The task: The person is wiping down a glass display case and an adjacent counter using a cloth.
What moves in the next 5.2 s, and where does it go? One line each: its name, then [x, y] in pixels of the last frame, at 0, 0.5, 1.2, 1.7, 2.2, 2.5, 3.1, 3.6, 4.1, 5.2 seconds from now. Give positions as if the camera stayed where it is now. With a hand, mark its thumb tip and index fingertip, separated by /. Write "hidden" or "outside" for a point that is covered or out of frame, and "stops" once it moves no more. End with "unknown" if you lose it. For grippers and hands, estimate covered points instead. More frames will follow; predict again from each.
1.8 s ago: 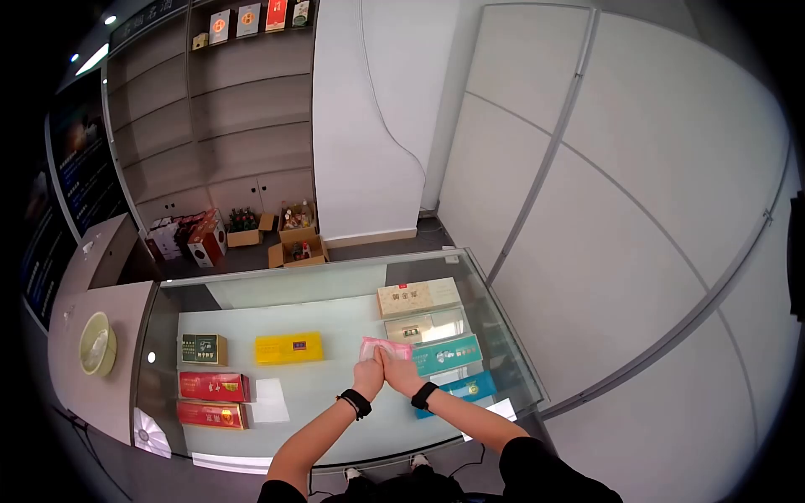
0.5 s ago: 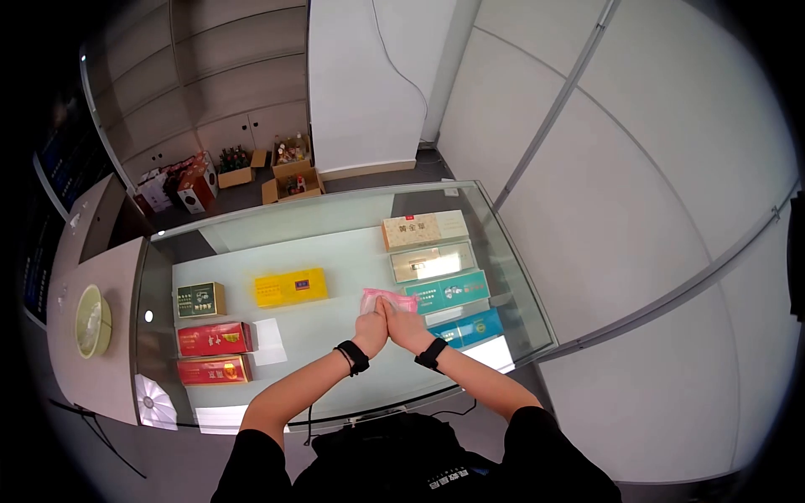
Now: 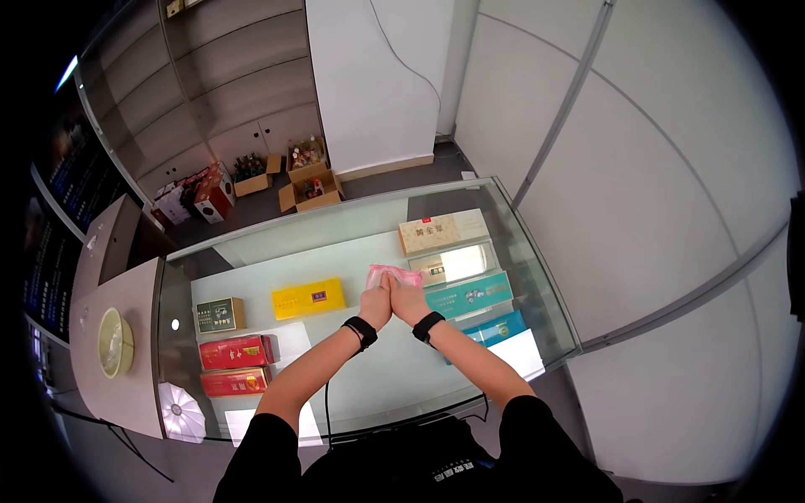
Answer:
pink and white cloth: [394, 277] [384, 235] [379, 247] [392, 349] [356, 241] [355, 259] [351, 328] [330, 242] [326, 268] [329, 340]
left hand: [387, 295]/[382, 268] [377, 251]/[373, 225] [371, 266]/[366, 245] [379, 374]/[380, 344] [347, 258]/[347, 234] [344, 276]/[340, 254] [341, 352]/[338, 323] [322, 256]/[319, 237] [321, 288]/[314, 264] [321, 362]/[315, 337]
right hand: [393, 288]/[391, 270] [382, 241]/[381, 228] [381, 264]/[376, 243] [399, 369]/[389, 343] [354, 257]/[353, 235] [359, 273]/[350, 252] [361, 350]/[346, 322] [326, 256]/[325, 236] [332, 284]/[323, 262] [342, 359]/[322, 334]

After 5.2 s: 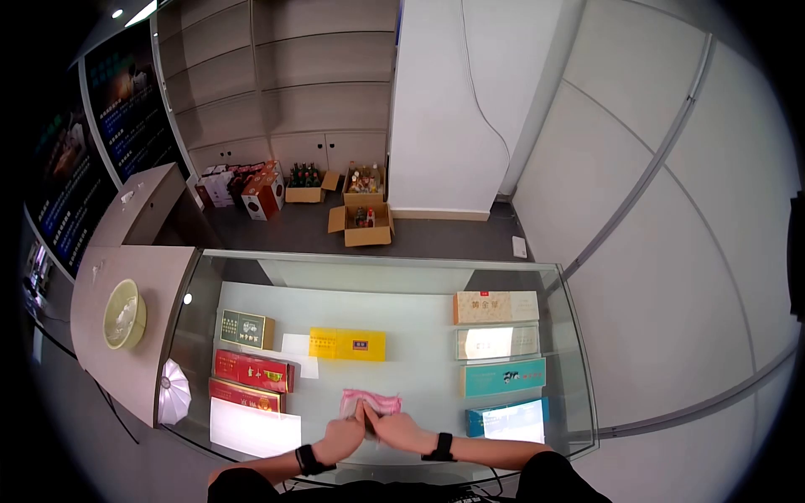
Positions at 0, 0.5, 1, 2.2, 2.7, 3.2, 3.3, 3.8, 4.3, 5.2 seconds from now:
pink and white cloth: [371, 404] [380, 308] [361, 350] [314, 324] [339, 408] [304, 426] [290, 409] [268, 333] [256, 408] [267, 280]
left hand: [356, 422]/[357, 398] [365, 327]/[368, 301] [346, 369]/[347, 342] [307, 342]/[300, 315] [329, 428]/[323, 401] [296, 444]/[285, 418] [282, 425]/[275, 399] [258, 347]/[258, 323] [246, 423]/[245, 398] [260, 294]/[259, 269]
right hand: [379, 424]/[365, 397] [377, 324]/[378, 302] [364, 368]/[357, 344] [315, 335]/[311, 320] [341, 428]/[335, 404] [305, 443]/[297, 418] [289, 425]/[284, 400] [268, 346]/[266, 326] [259, 427]/[251, 401] [260, 280]/[264, 275]

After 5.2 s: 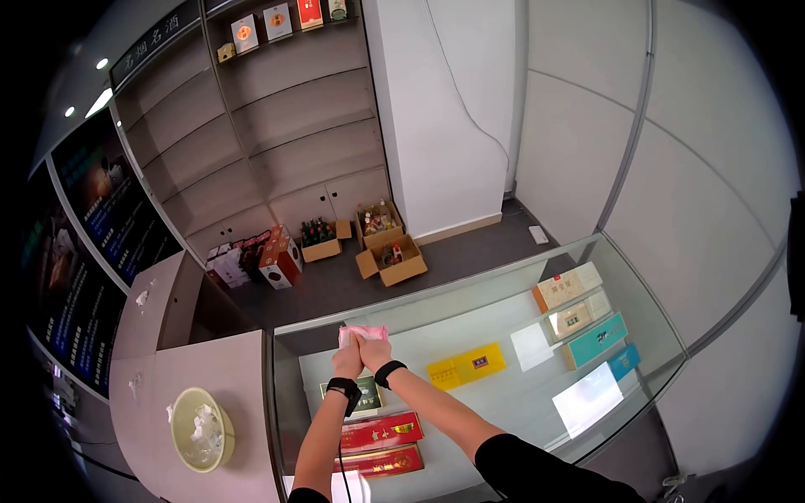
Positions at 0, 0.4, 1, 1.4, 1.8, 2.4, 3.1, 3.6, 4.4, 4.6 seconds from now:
pink and white cloth: [364, 336] [374, 384] [383, 468] [369, 436] [352, 387] [369, 410] [364, 389] [394, 453] [365, 376] [373, 402]
left hand: [360, 352]/[350, 328] [367, 407]/[358, 380] [380, 489]/[364, 466] [365, 456]/[352, 432] [348, 407]/[337, 382] [367, 431]/[355, 404] [362, 409]/[348, 381] [387, 473]/[379, 449] [362, 395]/[349, 370] [371, 423]/[358, 396]
right hand: [358, 338]/[356, 332] [380, 399]/[368, 380] [394, 485]/[372, 465] [377, 453]/[360, 429] [354, 400]/[344, 379] [377, 424]/[364, 403] [369, 405]/[360, 381] [408, 467]/[389, 446] [365, 387]/[358, 369] [377, 416]/[367, 397]

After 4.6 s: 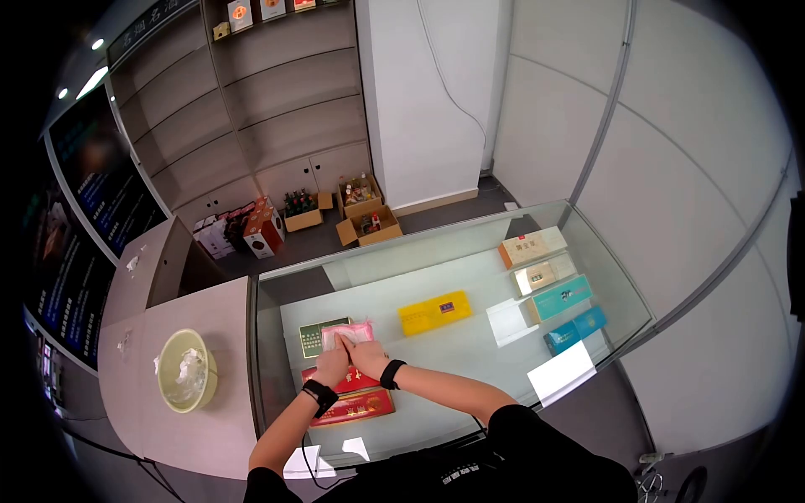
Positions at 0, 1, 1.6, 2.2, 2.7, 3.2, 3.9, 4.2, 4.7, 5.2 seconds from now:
pink and white cloth: [347, 334] [325, 276] [319, 267] [341, 385] [337, 383] [327, 425] [296, 427] [292, 438] [279, 387] [288, 401]
left hand: [345, 357]/[334, 329] [320, 290]/[313, 269] [315, 283]/[307, 264] [335, 405]/[326, 380] [331, 400]/[320, 376] [319, 443]/[312, 419] [293, 445]/[282, 420] [290, 454]/[278, 432] [278, 403]/[266, 382] [285, 419]/[276, 394]
right hand: [350, 348]/[341, 329] [327, 286]/[322, 272] [314, 267]/[317, 276] [355, 397]/[334, 378] [344, 399]/[330, 378] [336, 443]/[322, 420] [304, 444]/[291, 420] [306, 454]/[287, 433] [286, 401]/[273, 380] [296, 418]/[282, 394]

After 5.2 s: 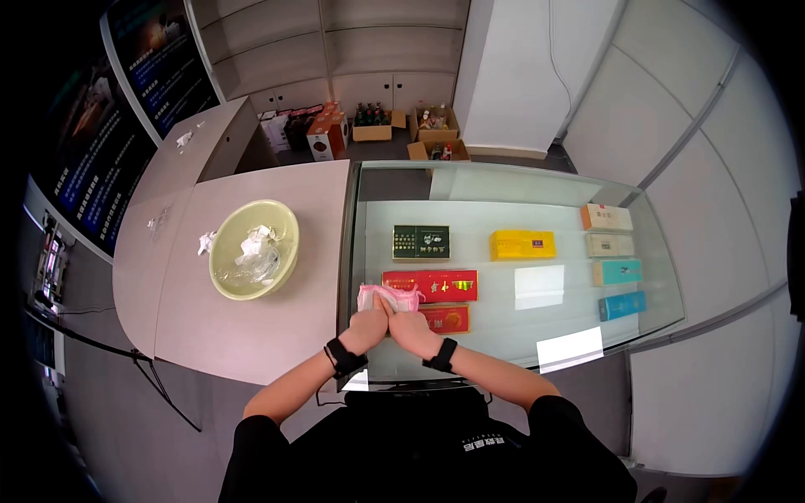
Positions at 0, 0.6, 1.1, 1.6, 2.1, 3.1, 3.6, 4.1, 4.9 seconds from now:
pink and white cloth: [387, 298] [403, 277] [411, 235] [408, 173] [404, 198] [380, 228] [382, 247] [382, 223] [386, 224]
left hand: [378, 319]/[374, 289] [391, 298]/[390, 267] [402, 246]/[400, 229] [402, 177]/[398, 167] [398, 207]/[391, 192] [372, 245]/[365, 219] [375, 263]/[367, 237] [375, 237]/[368, 214] [379, 238]/[373, 214]
right hand: [392, 319]/[384, 289] [404, 298]/[400, 266] [408, 252]/[408, 224] [409, 182]/[403, 167] [406, 211]/[398, 192] [383, 241]/[376, 220] [386, 262]/[376, 238] [385, 237]/[378, 213] [391, 241]/[383, 216]

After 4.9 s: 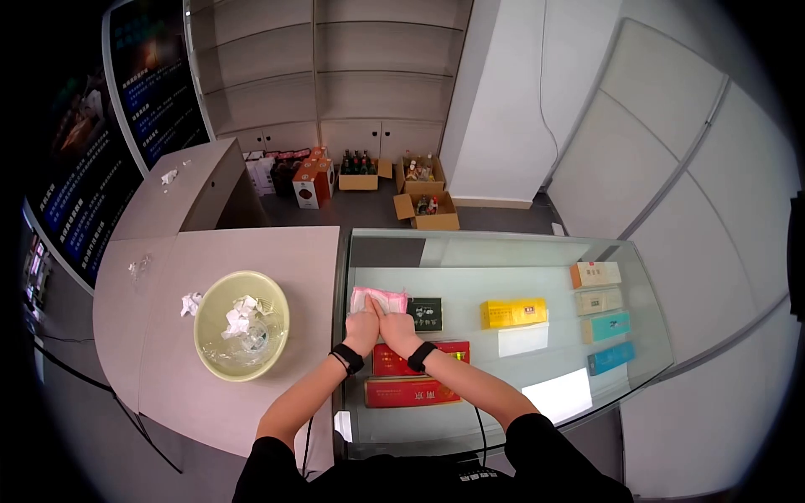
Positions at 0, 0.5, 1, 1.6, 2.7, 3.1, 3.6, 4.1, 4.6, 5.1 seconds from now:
pink and white cloth: [379, 301] [376, 275] [377, 280] [378, 286] [384, 298] [384, 291] [382, 270] [378, 242] [377, 232] [376, 241]
left hand: [371, 316]/[365, 290] [368, 290]/[361, 266] [368, 293]/[362, 269] [369, 300]/[365, 276] [376, 316]/[371, 287] [376, 304]/[369, 279] [374, 284]/[367, 260] [370, 253]/[365, 233] [369, 243]/[365, 224] [367, 250]/[364, 234]
right hand: [383, 318]/[375, 292] [378, 291]/[372, 267] [379, 295]/[373, 271] [379, 300]/[375, 275] [386, 314]/[381, 288] [386, 305]/[381, 281] [385, 285]/[377, 262] [380, 255]/[375, 233] [378, 244]/[374, 225] [379, 251]/[371, 235]

